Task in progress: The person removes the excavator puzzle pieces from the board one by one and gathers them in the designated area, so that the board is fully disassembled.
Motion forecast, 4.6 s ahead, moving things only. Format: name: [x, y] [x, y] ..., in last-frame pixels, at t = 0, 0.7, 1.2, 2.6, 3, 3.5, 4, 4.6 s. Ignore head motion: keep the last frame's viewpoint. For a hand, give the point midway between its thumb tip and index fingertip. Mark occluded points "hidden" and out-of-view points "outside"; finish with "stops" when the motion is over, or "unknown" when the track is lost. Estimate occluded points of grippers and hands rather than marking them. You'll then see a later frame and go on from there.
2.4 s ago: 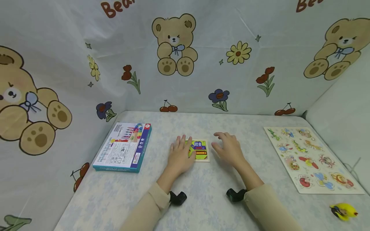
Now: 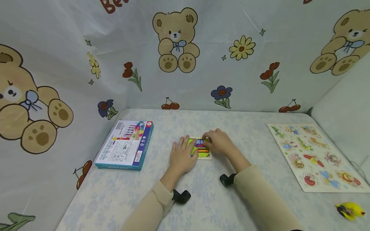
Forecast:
green puzzle corner piece with red track stripe: [206, 155] [206, 155] [206, 155] [205, 153] [205, 153] [206, 154] [207, 153] [215, 153]
right hand: [205, 142] [205, 143] [208, 152] [207, 154] [208, 154] [209, 155] [209, 154] [217, 152]

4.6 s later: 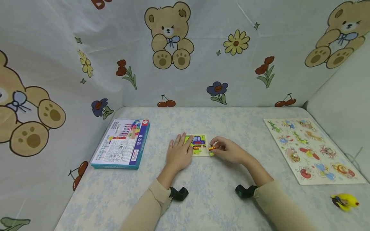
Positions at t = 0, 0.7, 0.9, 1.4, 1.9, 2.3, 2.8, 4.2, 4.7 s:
green puzzle corner piece with red track stripe: [212, 150] [258, 154] [261, 154] stops
green puzzle edge piece with track pattern: [196, 151] [196, 151] [196, 151] [196, 151] [196, 151] [196, 151] [196, 151] [195, 151] [213, 150]
right hand: [214, 149] [261, 151] [263, 152] [263, 152] [262, 152] [241, 148] [206, 151] [199, 149] [218, 149]

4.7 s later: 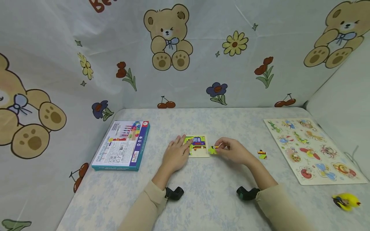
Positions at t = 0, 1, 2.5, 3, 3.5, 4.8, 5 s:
green puzzle edge piece with track pattern: [213, 150] [243, 150] hidden [241, 151] stops
right hand: [218, 150] [248, 150] [231, 148] [207, 152] [194, 155] stops

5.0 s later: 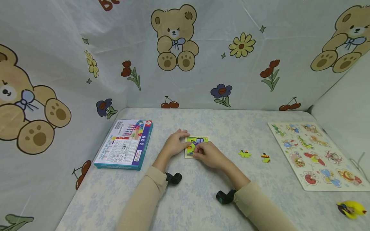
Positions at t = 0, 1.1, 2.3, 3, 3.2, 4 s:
lime green puzzle corner piece: [190, 152] [193, 153] [234, 150] stops
right hand: [196, 156] [195, 155] [235, 150] [234, 150] [232, 148] [219, 145]

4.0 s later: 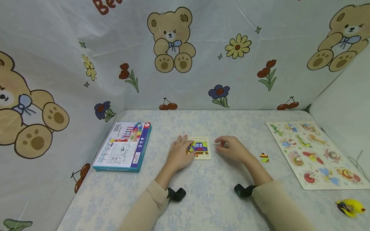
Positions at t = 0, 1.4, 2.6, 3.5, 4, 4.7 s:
green and blue puzzle corner piece: [204, 144] [203, 144] [255, 140] [260, 142] stops
right hand: [218, 146] [206, 144] [258, 139] [263, 142] [256, 139] [230, 134]

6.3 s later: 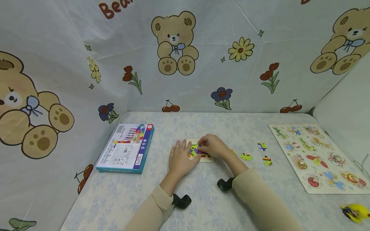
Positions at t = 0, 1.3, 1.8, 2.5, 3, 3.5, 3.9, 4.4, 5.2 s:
puzzle edge piece with blue cab window: [199, 148] [220, 140] [244, 141] [245, 143] stops
right hand: [200, 147] [223, 140] [247, 141] [249, 144] [246, 141] [233, 139] [218, 139] [200, 144] [195, 148]

